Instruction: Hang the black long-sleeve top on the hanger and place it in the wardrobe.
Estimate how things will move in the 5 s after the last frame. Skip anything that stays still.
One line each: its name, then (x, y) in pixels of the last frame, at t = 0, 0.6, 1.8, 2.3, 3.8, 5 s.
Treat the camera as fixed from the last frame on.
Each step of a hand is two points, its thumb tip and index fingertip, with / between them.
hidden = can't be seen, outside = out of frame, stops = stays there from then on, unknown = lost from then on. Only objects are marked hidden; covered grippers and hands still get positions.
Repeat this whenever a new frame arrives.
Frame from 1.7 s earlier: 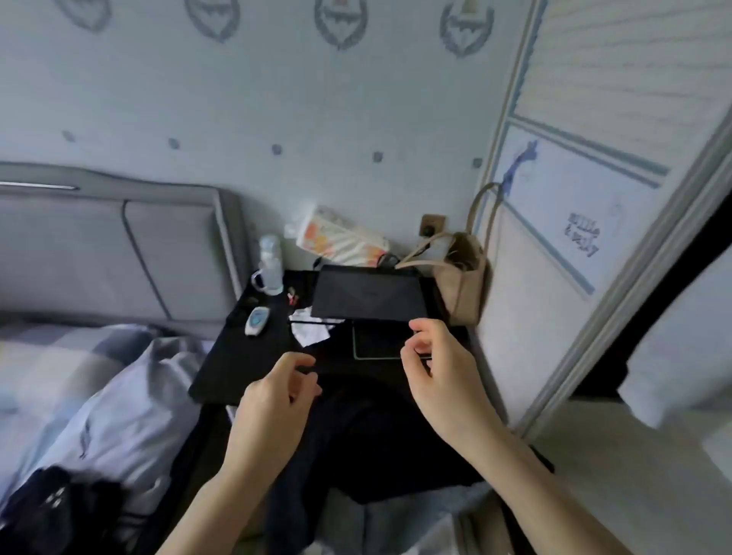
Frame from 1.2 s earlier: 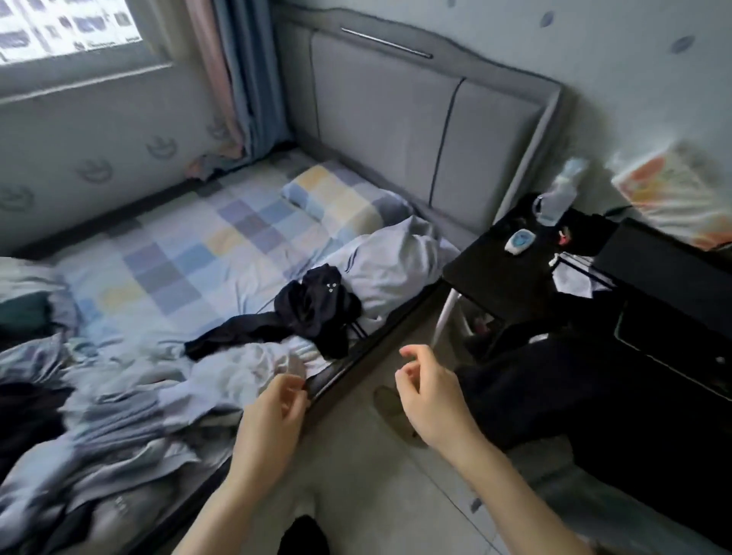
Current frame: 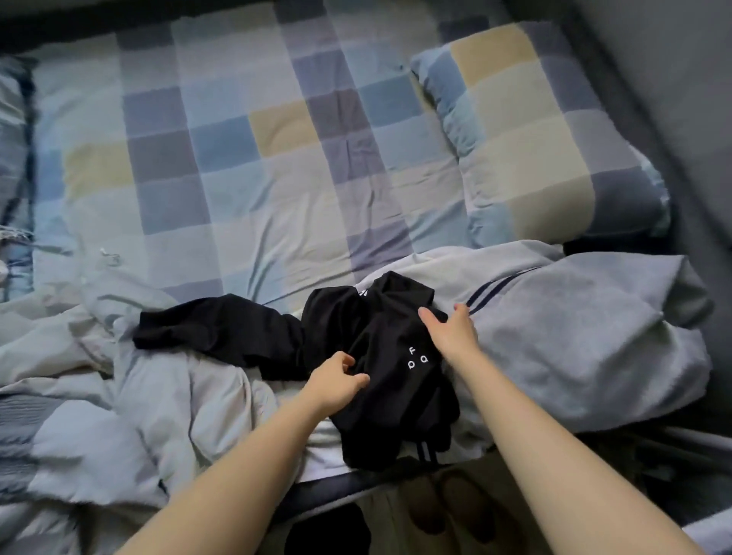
black long-sleeve top: (377, 355) (359, 365) hidden hidden hidden hidden
left hand: (367, 377)/(352, 363) (336, 347)/(350, 346) unknown
right hand: (421, 310)/(451, 307) (390, 354)/(348, 360) unknown

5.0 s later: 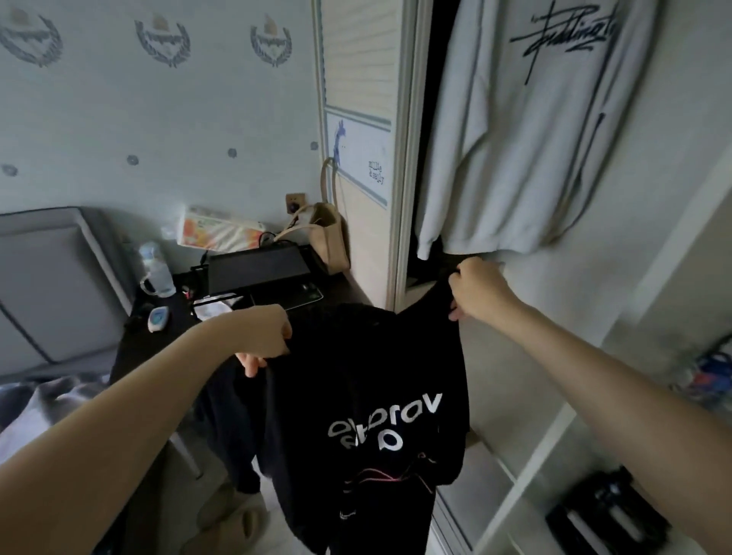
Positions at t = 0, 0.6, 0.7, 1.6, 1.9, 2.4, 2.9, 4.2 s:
black long-sleeve top: (366, 412) (420, 323) (417, 312) (442, 231) (442, 209) (443, 130) (456, 102) (412, 142)
white wire hanger: hidden hidden hidden outside outside outside outside (491, 32)
left hand: (275, 346)/(271, 352) (429, 272)/(425, 265) (442, 240)/(431, 238) (413, 162)/(413, 163) (427, 116)/(426, 117) (474, 46)/(474, 52) (482, 17)/(481, 25) (428, 79)/(430, 71)
right hand: (458, 277)/(456, 290) (432, 240)/(429, 230) (437, 232)/(435, 214) (546, 166)/(534, 169) (526, 199)/(518, 206) outside outside (493, 4)/(503, 3)

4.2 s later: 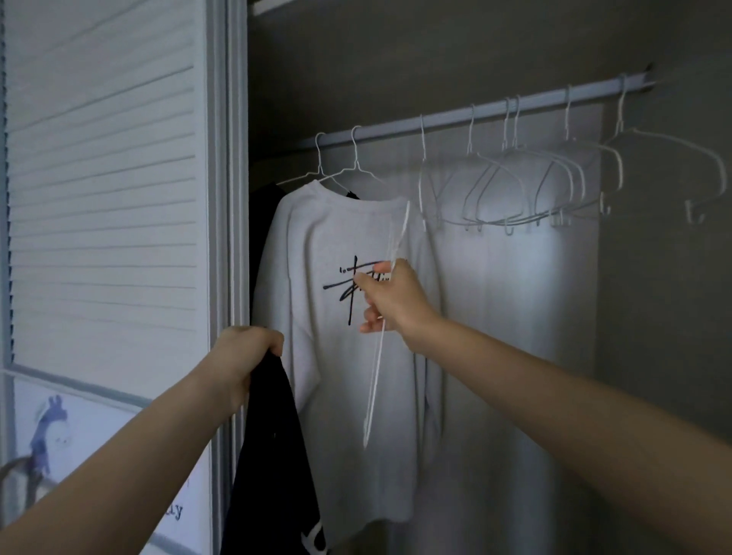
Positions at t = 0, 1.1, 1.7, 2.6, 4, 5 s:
black long-sleeve top: (269, 469) outside outside outside outside (400, 526)
white wire hanger: (385, 315) outside (557, 543) (326, 377) (363, 390) (394, 263)
left hand: (275, 357)/(276, 346) (363, 385)/(353, 393) (434, 381)/(383, 368) (242, 356)/(190, 402) (288, 402)/(214, 424) (449, 448)/(440, 369)
right hand: (356, 274)/(368, 274) (455, 417)/(471, 461) (469, 360)/(466, 413) (467, 492)/(486, 504) (420, 413)/(440, 439) (412, 286)/(402, 289)

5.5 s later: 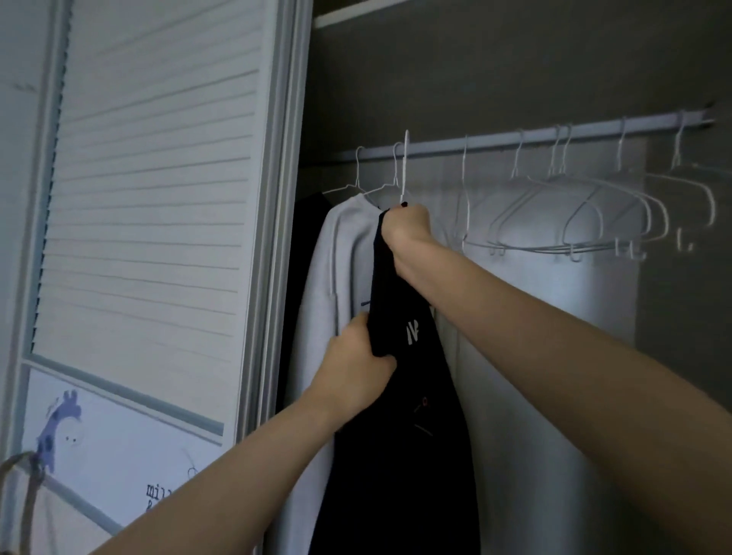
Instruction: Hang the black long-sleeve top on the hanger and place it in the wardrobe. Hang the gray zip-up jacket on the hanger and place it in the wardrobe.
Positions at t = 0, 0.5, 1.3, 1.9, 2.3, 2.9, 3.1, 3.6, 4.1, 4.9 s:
black long-sleeve top: (406, 418) (395, 327) (398, 326) (417, 344) (419, 397) (460, 418) stops
white wire hanger: (427, 203) (412, 164) (399, 177) (422, 184) (431, 185) hidden hidden hidden hidden hidden
left hand: (390, 355)/(390, 329) (380, 268)/(381, 279) (388, 281)/(387, 296) (395, 309)/(394, 309) (380, 365)/(383, 358) outside unknown

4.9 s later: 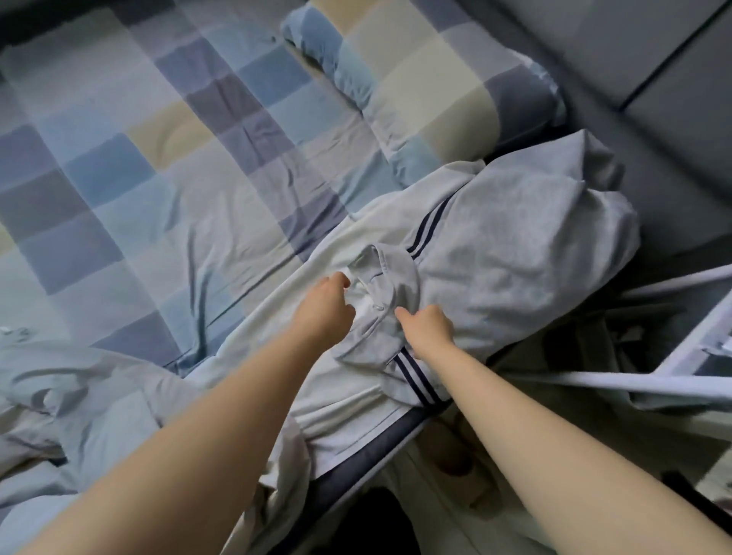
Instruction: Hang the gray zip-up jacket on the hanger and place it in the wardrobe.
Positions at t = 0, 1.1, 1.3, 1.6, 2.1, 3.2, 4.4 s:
gray zip-up jacket: (503, 257) (500, 265) (498, 264) (483, 262) outside hidden hidden
left hand: (343, 304)/(344, 281) (421, 258)/(415, 256) (420, 275)/(416, 263) (460, 155)/(463, 183) unknown
right hand: (397, 307)/(414, 318) (466, 346)/(465, 351) (517, 351)/(510, 345) (708, 288)/(663, 274) unknown

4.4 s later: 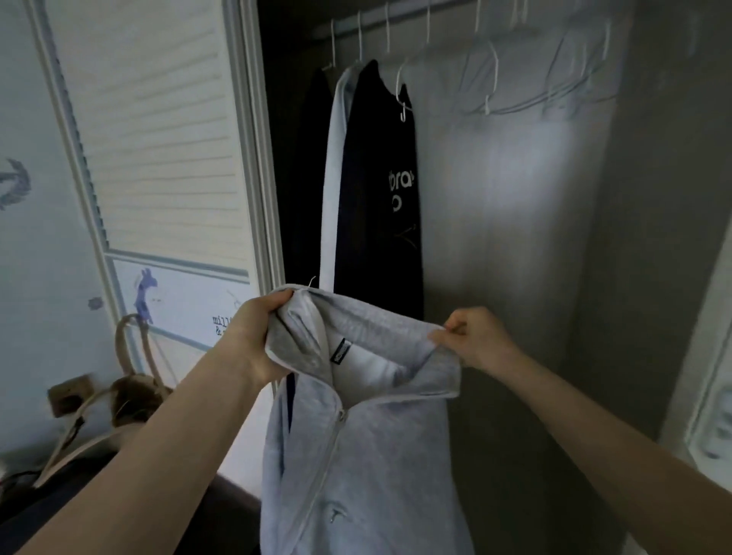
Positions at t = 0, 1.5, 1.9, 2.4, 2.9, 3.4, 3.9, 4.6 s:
gray zip-up jacket: (360, 446) (321, 270) (315, 281) (306, 350) (315, 424) (379, 457) (407, 412) (325, 418)
white wire hanger: (412, 74) (408, 72) (384, 161) (377, 230) (425, 339) (436, 396) (504, 343) (383, 288)
left hand: (291, 294)/(311, 297) (312, 223)/(316, 213) (303, 228)/(307, 219) (277, 277)/(284, 268) (302, 303)/(292, 320) (388, 305)/(385, 319) (411, 287)/(384, 301) (291, 270)/(269, 309)
right hand: (430, 334)/(445, 341) (400, 52)/(400, 40) (386, 129)/(387, 122) (378, 180)/(372, 171) (401, 296)/(387, 303) (375, 353)/(380, 359) (455, 247)/(458, 275) (488, 332)/(482, 328)

